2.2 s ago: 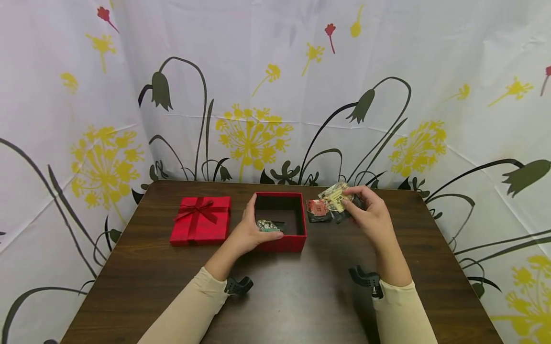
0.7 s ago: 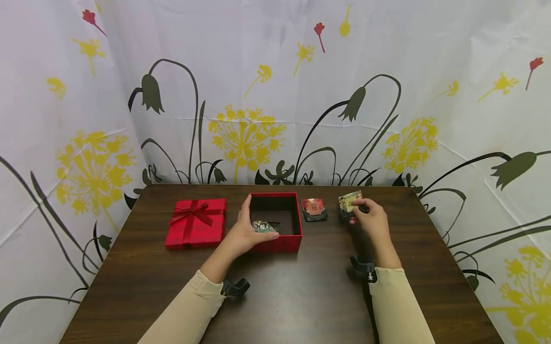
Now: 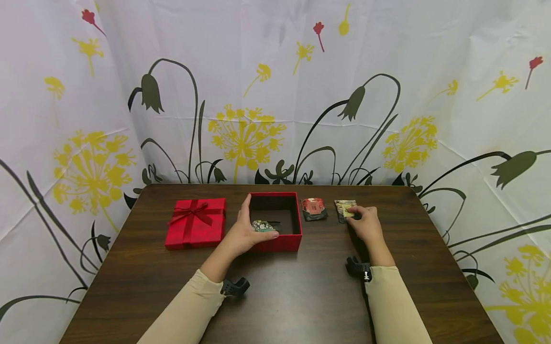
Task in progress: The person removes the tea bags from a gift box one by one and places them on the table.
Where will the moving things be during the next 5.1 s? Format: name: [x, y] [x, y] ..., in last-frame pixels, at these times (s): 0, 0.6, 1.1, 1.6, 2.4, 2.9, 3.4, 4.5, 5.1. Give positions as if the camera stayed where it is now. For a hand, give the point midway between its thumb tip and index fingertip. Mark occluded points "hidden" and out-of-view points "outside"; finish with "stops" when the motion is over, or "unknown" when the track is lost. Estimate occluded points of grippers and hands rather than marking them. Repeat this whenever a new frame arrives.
right hand: [336, 214] [335, 211] [334, 210] [333, 210] [342, 203] [347, 197] [332, 195] [272, 198] [259, 208]

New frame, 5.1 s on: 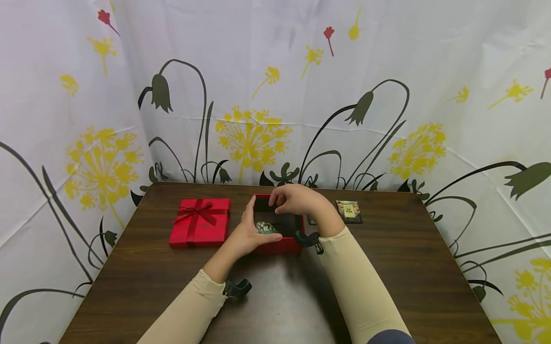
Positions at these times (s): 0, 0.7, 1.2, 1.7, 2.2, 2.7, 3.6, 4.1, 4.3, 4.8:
teal tea bag: [266, 228] [266, 228] [266, 228] [266, 229] [267, 229] [266, 228] [266, 223] [267, 213] [263, 214] [265, 197]
right hand: [263, 209] [256, 220] [259, 225] [258, 226] [259, 226] [258, 224] [255, 215] [252, 202] [252, 206] [260, 197]

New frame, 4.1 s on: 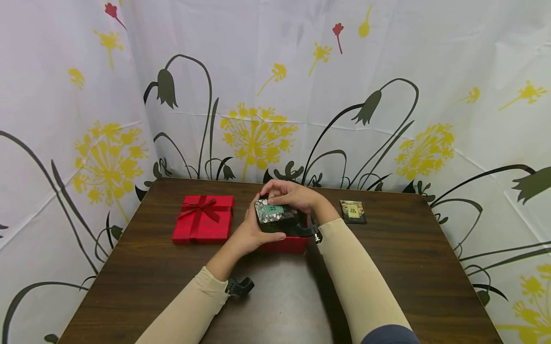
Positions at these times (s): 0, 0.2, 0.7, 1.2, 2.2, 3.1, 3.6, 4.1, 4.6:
teal tea bag: [271, 212] [267, 212] [269, 196] [293, 195] [365, 193] [393, 198] [392, 209] [386, 214] [385, 216]
right hand: [256, 200] [256, 204] [264, 195] [288, 195] [357, 192] [382, 201] [381, 211] [376, 215] [374, 219]

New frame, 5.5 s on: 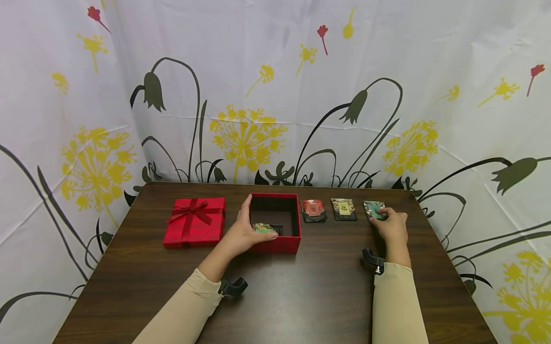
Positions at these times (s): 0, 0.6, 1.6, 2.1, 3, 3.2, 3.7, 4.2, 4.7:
right hand: [363, 215] [364, 212] [362, 190] [327, 190] [268, 201] [266, 206] [263, 221] [258, 222] [255, 225]

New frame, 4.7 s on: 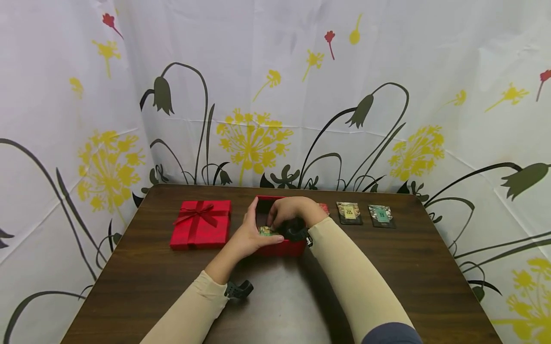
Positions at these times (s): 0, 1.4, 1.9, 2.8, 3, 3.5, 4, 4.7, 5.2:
orange tea bag: hidden hidden [265, 206] [275, 204] [272, 199] [290, 194] [327, 206] [324, 228] [321, 231]
right hand: [261, 227] [258, 218] [259, 209] [260, 191] [261, 191] [280, 192] [314, 203] [312, 224] [309, 225]

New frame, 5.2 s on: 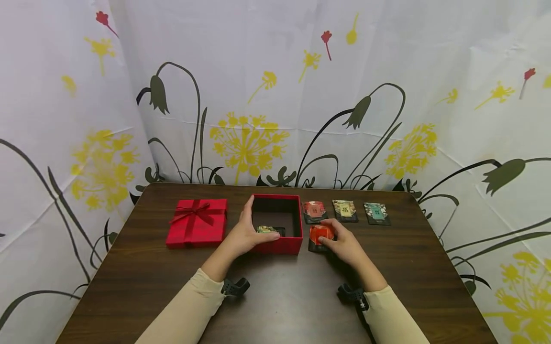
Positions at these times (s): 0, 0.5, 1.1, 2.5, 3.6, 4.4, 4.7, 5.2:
right hand: [308, 230] [307, 234] [307, 235] [326, 218] [280, 215] [258, 215] [254, 216] [255, 223]

